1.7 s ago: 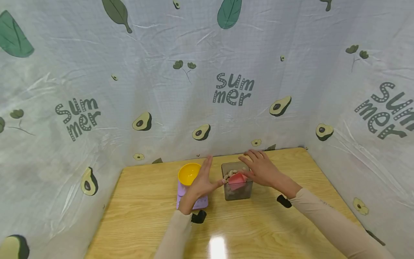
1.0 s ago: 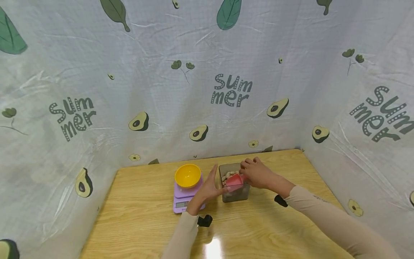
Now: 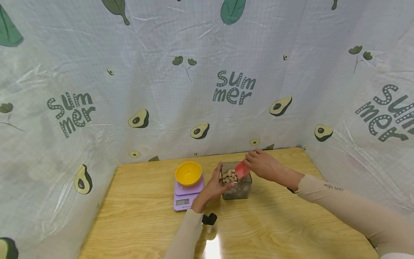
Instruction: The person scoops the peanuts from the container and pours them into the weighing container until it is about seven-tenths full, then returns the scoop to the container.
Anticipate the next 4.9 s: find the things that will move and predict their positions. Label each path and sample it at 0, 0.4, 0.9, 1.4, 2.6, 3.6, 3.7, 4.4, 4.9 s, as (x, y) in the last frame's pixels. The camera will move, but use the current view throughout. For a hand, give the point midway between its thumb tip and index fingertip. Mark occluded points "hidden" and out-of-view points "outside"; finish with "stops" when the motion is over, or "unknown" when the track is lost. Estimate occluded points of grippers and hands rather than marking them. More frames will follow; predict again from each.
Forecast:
pink plastic scoop: (243, 170) (241, 169) (239, 174) (236, 174) (234, 171) (231, 155) (228, 155) (206, 159) (199, 164)
left hand: (225, 172) (225, 172) (225, 172) (225, 172) (224, 172) (202, 161) (196, 160) (183, 171) (182, 175)
right hand: (246, 164) (242, 165) (241, 169) (237, 169) (238, 168) (237, 155) (235, 154) (212, 158) (203, 161)

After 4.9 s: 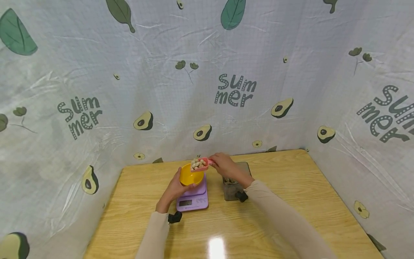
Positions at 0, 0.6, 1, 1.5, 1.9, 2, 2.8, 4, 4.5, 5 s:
pink plastic scoop: (201, 165) (200, 169) (200, 164) (209, 161) (221, 157) (226, 157) (241, 166) (239, 175) stops
left hand: (185, 176) (185, 176) (185, 176) (178, 167) (183, 161) (188, 159) (221, 169) (225, 173) stops
right hand: (206, 162) (203, 164) (204, 161) (214, 159) (227, 158) (232, 157) (247, 164) (240, 171) (244, 173) (243, 174)

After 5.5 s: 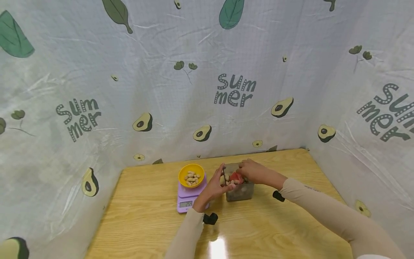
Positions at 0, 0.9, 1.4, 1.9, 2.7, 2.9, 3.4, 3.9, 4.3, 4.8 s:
pink plastic scoop: (236, 178) (236, 174) (235, 171) (237, 168) (237, 158) (233, 156) (220, 156) (208, 162) (203, 167) (199, 170)
left hand: (227, 173) (227, 174) (227, 174) (226, 174) (221, 170) (215, 166) (198, 162) (186, 169) (184, 176) (185, 176)
right hand: (238, 176) (238, 173) (240, 168) (243, 167) (243, 158) (240, 156) (227, 155) (213, 160) (207, 165) (202, 165)

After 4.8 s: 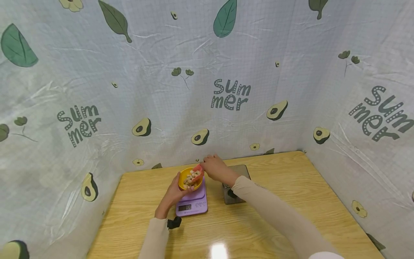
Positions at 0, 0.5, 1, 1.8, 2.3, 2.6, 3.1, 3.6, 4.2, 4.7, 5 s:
pink plastic scoop: (197, 173) (199, 165) (213, 161) (237, 163) (240, 172) (238, 175) (236, 177) (233, 179) (233, 177) (232, 174) (229, 174)
left hand: (183, 180) (182, 179) (181, 170) (210, 168) (222, 174) stops
right hand: (200, 168) (203, 161) (219, 161) (243, 164) (245, 170) (242, 169) (240, 173) (238, 177) (235, 174) (234, 171) (231, 172)

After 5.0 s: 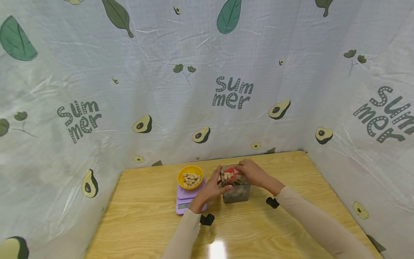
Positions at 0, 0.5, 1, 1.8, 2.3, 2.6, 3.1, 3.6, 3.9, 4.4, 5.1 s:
pink plastic scoop: (230, 173) (232, 171) (237, 170) (238, 161) (227, 157) (216, 160) (204, 164) (200, 169) (199, 171) (203, 162) (217, 160)
left hand: (224, 175) (223, 175) (223, 175) (212, 168) (195, 165) (187, 168) (183, 174) (184, 178) (184, 178) (183, 177) (184, 168)
right hand: (232, 171) (238, 169) (243, 169) (245, 161) (233, 156) (223, 158) (209, 162) (203, 166) (201, 165) (206, 159) (222, 159)

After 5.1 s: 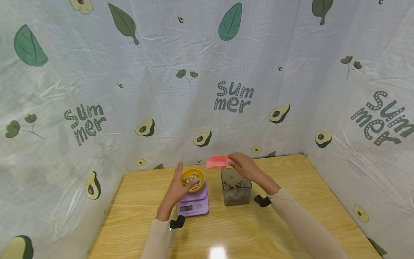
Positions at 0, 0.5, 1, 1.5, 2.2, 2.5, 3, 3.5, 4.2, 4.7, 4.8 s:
pink plastic scoop: (218, 162) (230, 163) (241, 172) (240, 177) (239, 181) (237, 182) (232, 183) (233, 180) (235, 176) (237, 172) (238, 172)
left hand: (186, 170) (200, 169) (217, 172) (224, 176) stops
right hand: (223, 161) (237, 163) (248, 170) (245, 172) (240, 177) (238, 178) (235, 181) (236, 177) (239, 173) (243, 172) (244, 171)

